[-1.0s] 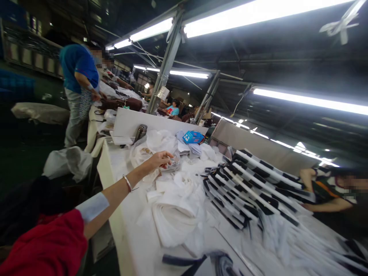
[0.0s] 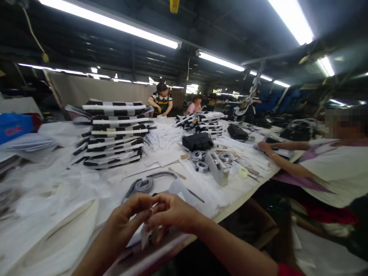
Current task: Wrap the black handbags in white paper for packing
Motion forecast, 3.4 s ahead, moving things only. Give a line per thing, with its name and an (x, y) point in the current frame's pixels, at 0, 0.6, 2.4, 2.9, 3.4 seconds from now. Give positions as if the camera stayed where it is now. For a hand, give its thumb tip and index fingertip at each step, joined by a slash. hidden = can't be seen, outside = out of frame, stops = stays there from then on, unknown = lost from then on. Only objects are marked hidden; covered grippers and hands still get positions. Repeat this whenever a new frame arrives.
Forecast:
left hand: (151, 210)/(152, 205) (175, 216)/(173, 219) unknown
right hand: (147, 227)/(145, 212) (177, 209)/(178, 212) (183, 244)/(179, 235) (179, 219)/(180, 224) (173, 213)/(169, 218)

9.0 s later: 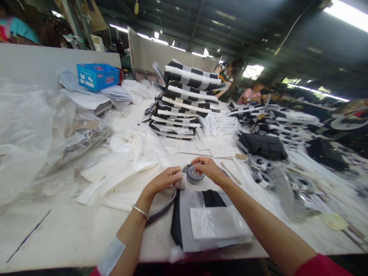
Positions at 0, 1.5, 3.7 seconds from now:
paper-wrapped black handbag: (207, 221) (215, 217) (233, 215)
left hand: (184, 176)/(179, 178) (199, 254)/(218, 224) (219, 242)/(212, 213)
right hand: (196, 167)/(192, 166) (296, 230)/(293, 216) (257, 222)/(242, 220)

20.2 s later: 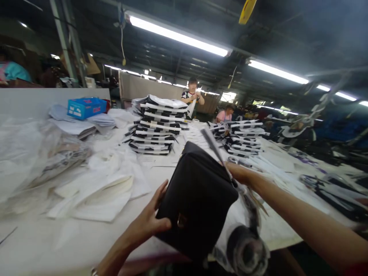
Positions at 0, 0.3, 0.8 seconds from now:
black handbag with gold clasp: (197, 201) (194, 228) (189, 201)
left hand: (173, 221)/(168, 184) (177, 234)/(184, 227) (174, 216)/(178, 203)
right hand: (217, 174)/(213, 176) (190, 175)/(186, 174) (205, 193)/(200, 186)

